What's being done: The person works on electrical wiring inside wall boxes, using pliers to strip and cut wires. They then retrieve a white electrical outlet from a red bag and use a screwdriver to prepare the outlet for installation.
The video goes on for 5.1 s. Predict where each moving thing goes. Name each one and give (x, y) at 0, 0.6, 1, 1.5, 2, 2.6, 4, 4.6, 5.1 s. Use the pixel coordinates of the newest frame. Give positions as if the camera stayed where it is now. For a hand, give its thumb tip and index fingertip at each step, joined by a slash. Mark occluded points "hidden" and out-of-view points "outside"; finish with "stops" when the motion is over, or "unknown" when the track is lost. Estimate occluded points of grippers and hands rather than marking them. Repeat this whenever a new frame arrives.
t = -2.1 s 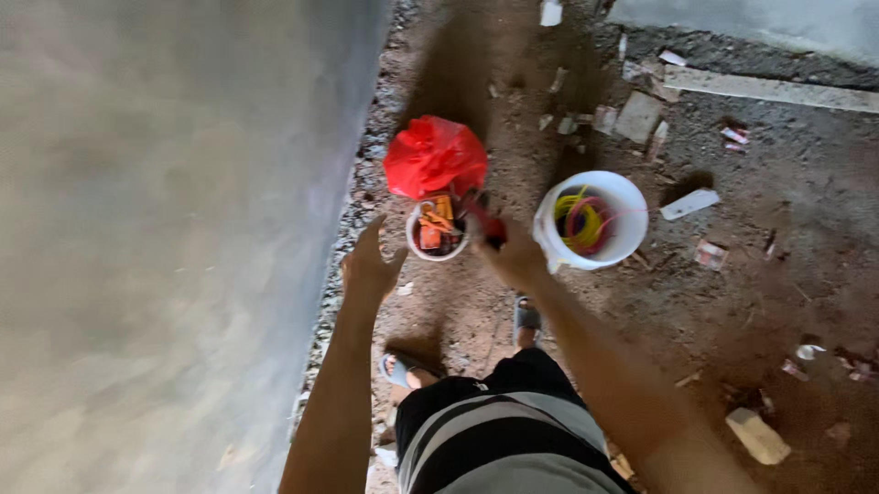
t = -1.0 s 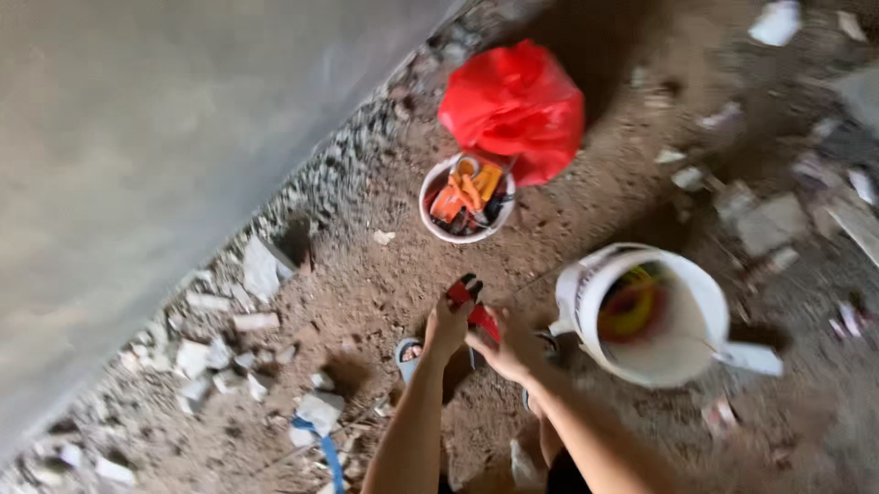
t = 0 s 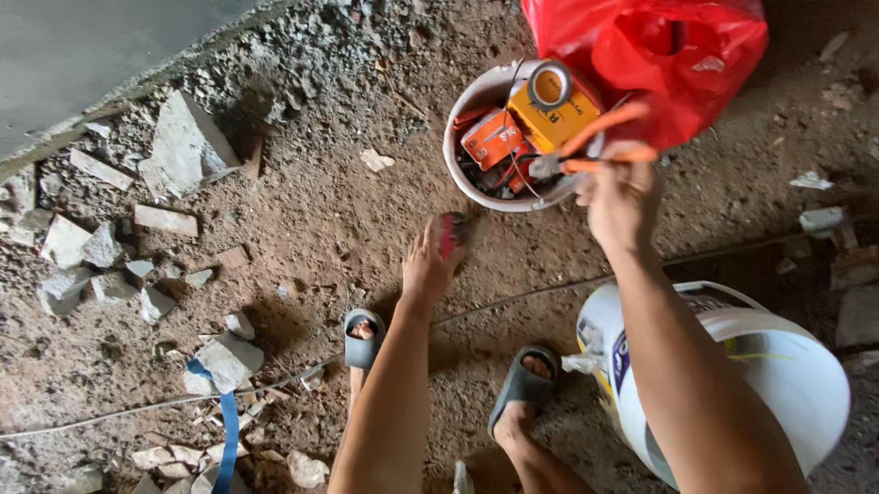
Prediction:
red and black wire stripper: (450, 236) (424, 202) stops
orange-handled pliers: (584, 151) (594, 260) (754, 334) (681, 379) (677, 373) (677, 390) (650, 343) (644, 375) (629, 418)
piece of black wire: hidden hidden hidden (597, 349) (597, 349) (597, 349) hidden (617, 373) (577, 399)
coil of pink wire: (634, 302) (634, 302) (634, 302) (634, 302) (634, 302) (569, 310) (634, 312) (604, 291) (604, 291)
left hand: (463, 245)/(430, 213) (611, 232)/(618, 233) (661, 363)/(655, 356) (577, 349)/(566, 345) (574, 346)/(568, 344) (579, 342)/(575, 342) (670, 359)/(659, 341) (603, 358)/(579, 334) (558, 362)/(562, 354)
right hand: (603, 163)/(604, 157) (681, 361)/(765, 311) (753, 366)/(771, 335) (688, 414)/(688, 401) (685, 411)/(685, 400) (686, 433)/(682, 412) (642, 361)/(653, 357) (636, 404)/(641, 392) (624, 451)/(616, 435)

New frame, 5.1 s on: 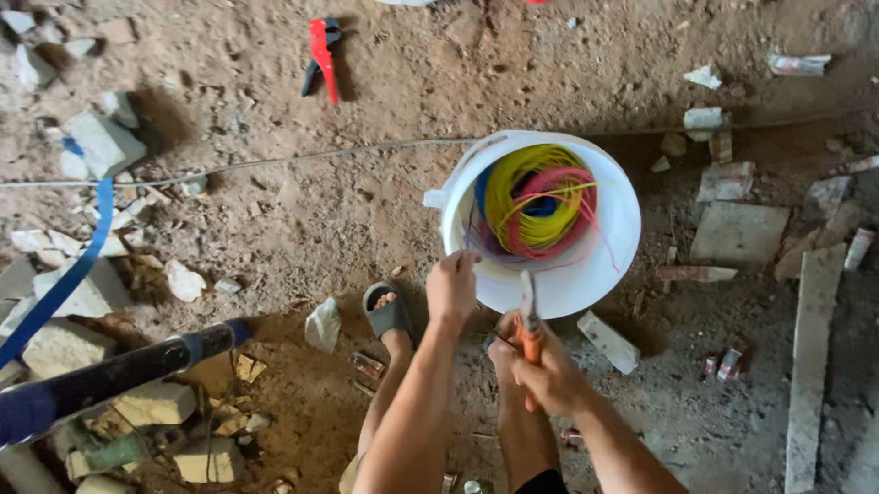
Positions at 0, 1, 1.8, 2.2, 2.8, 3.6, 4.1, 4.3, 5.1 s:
orange-handled pliers: (530, 329) (517, 260) (526, 252) (525, 262) (511, 263) (499, 248) (519, 254) (515, 257) (556, 420)
piece of black wire: (479, 303) (468, 297) (476, 302) (481, 305) (457, 289) (453, 302) (460, 301) (458, 296) outside
left hand: (470, 265)/(477, 258) (508, 232)/(495, 247) (508, 238)/(502, 251) (516, 243)/(508, 257) (487, 222)/(489, 235) (494, 243)/(489, 258) (496, 233)/(494, 243) (494, 230)/(492, 243) outside/(436, 491)
right hand: (508, 354)/(505, 338) (518, 281)/(502, 257) (541, 283)/(508, 256) (541, 291)/(509, 256) (526, 295)/(498, 257) (511, 270)/(488, 256) (514, 259)/(507, 265) (503, 262)/(501, 270) (522, 454)/(521, 433)

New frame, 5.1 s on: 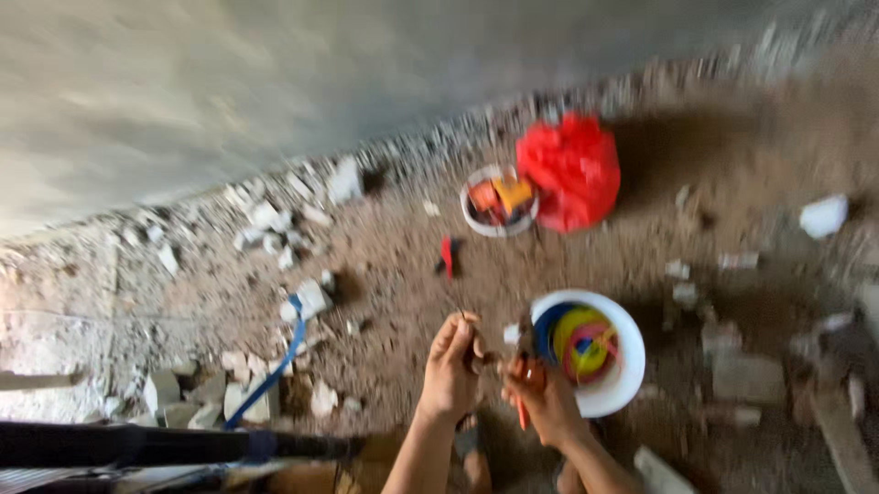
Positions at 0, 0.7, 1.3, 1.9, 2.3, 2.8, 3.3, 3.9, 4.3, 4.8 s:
orange-handled pliers: (523, 368) (452, 369) (475, 255) (375, 277) (387, 267) (389, 291) (342, 307) (277, 298) (280, 292) (279, 283)
piece of black wire: (471, 332) (238, 421) (225, 312) (288, 305) (281, 244) (257, 218) (114, 184) (142, 224) (149, 198) (171, 176)
left hand: (463, 322)/(477, 321) (159, 408)/(199, 361) (167, 295)/(214, 262) (250, 238)/(294, 222) (267, 243)/(293, 229) (240, 232)/(264, 216) (121, 198)/(129, 179) (90, 226)/(78, 226) (104, 236)/(74, 234) (122, 227)/(99, 210)
right hand: (508, 377)/(510, 382) (427, 393)/(439, 384) (456, 286)/(461, 267) (336, 325)/(357, 293) (347, 291)/(358, 283) (369, 320)/(365, 281) (323, 334)/(315, 299) (258, 330)/(268, 310) (266, 321)/(274, 302) (269, 306)/(294, 318)

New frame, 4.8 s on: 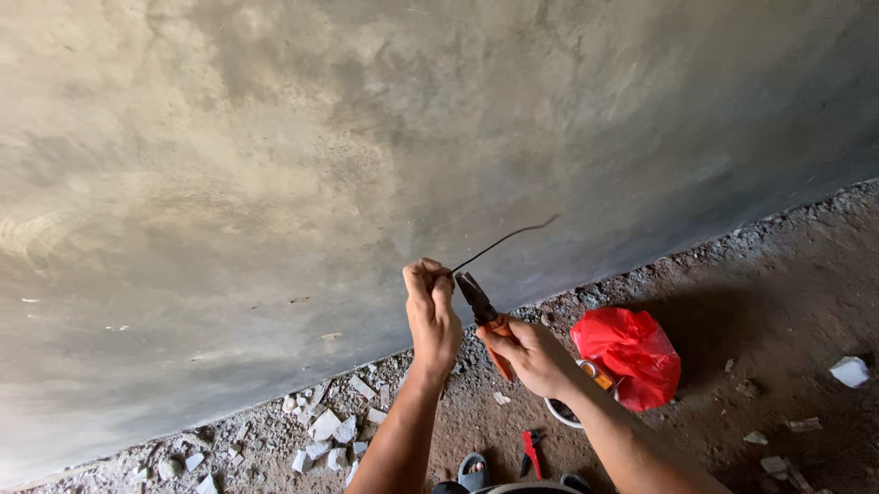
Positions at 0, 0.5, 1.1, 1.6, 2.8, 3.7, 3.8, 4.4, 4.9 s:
orange-handled pliers: (488, 321) (500, 313) (491, 310) (485, 298) (476, 299) (480, 300) (478, 300) (506, 324) (554, 363)
piece of black wire: (486, 250) (522, 209) (494, 229) (485, 240) (477, 259) (455, 291) (450, 287) (435, 285) (487, 304)
left hand: (439, 278)/(436, 268) (447, 265)/(451, 263) (439, 269)/(423, 253) (443, 272)/(425, 260) (442, 285)/(445, 287) (445, 290)/(449, 292) (447, 291)/(448, 296) (434, 289)/(435, 285) (487, 304)/(486, 302)
right hand: (488, 332)/(488, 347) (503, 325)/(484, 311) (484, 331)/(479, 341) (481, 324)/(477, 326) (472, 324)/(472, 314) (473, 324)/(480, 336) (471, 324)/(482, 336) (503, 343)/(499, 339) (547, 363)/(559, 357)

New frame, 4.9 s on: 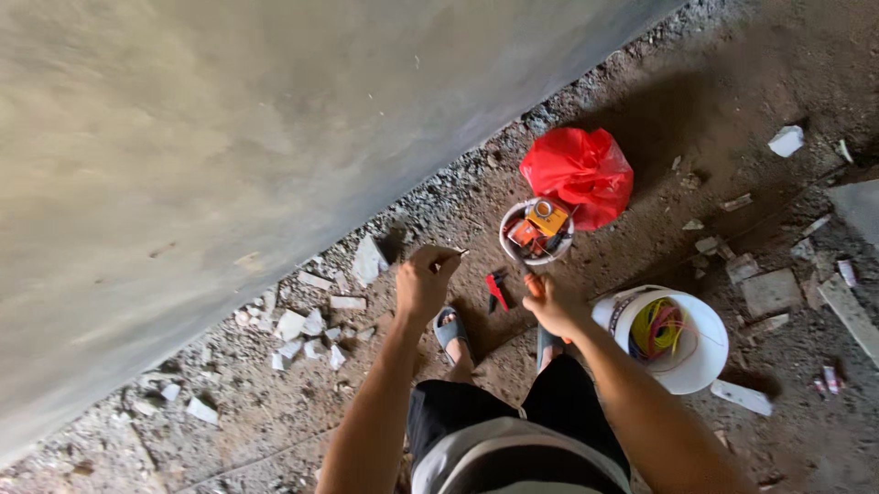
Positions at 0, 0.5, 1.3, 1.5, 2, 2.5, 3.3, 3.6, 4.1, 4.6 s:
red and black wire stripper: (496, 290) (496, 290) (515, 300) (520, 305) (483, 251) (498, 276) (515, 290) (513, 296) (512, 291) (522, 291)
orange-handled pliers: (533, 283) (538, 337) (548, 315) stops
piece of black wire: (455, 257) (449, 289) (445, 269) (444, 266) (441, 256) (455, 296) (462, 362) (461, 360) (459, 362) (452, 357)
left hand: (454, 257)/(453, 254) (452, 287)/(447, 286) (447, 270)/(447, 268) (443, 269)/(443, 267) (437, 261)/(437, 256) (443, 300)/(441, 293) (449, 368)/(447, 362) (447, 366)/(446, 359) (447, 368)/(445, 361) (438, 364)/(436, 358)
right hand: (526, 298)/(538, 285) (528, 330)/(541, 319) (500, 316)/(519, 302) (507, 315)/(525, 307) (480, 267)/(467, 261) (507, 318)/(490, 322) (525, 379)/(501, 360) (523, 381)/(500, 366) (528, 365)/(508, 356) (540, 387)/(499, 357)

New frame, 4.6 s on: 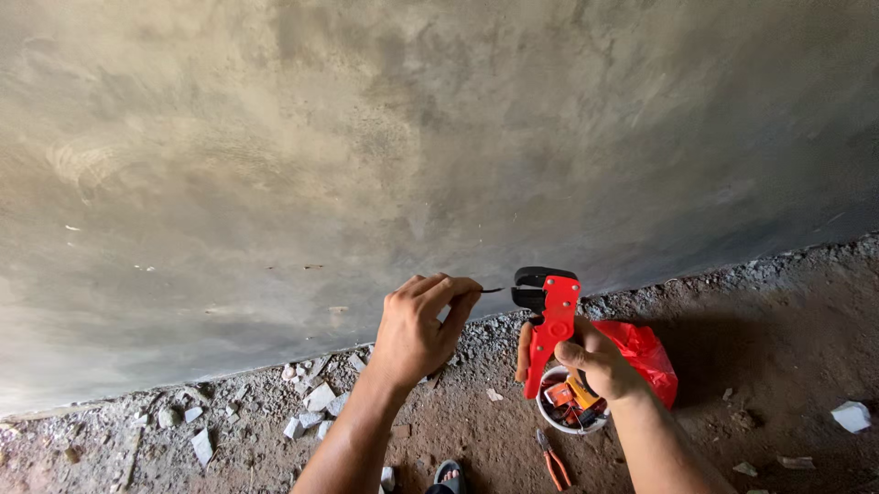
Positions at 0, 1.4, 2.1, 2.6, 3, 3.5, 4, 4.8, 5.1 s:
red and black wire stripper: (552, 318) (536, 326) (539, 324) (539, 328) (543, 321) (571, 281) (566, 283) (546, 341) (540, 343)
piece of black wire: (489, 291) (488, 299) (491, 300) (491, 303) (492, 294) (502, 312) (503, 306) (502, 311) (498, 310)
left hand: (474, 294)/(474, 288) (479, 304)/(478, 296) (479, 302)/(482, 294) (480, 305)/(482, 297) (475, 297)/(477, 290) (497, 315)/(498, 307) (497, 312)/(507, 318) (489, 318)/(493, 309) (490, 317)/(491, 309)
right hand: (564, 352)/(523, 343) (552, 350)/(519, 347) (555, 353)/(519, 349) (554, 355)/(524, 349) (536, 357)/(519, 349) (520, 311)/(520, 305) (517, 317)/(515, 307) (549, 360)/(523, 366) (544, 365)/(522, 381)

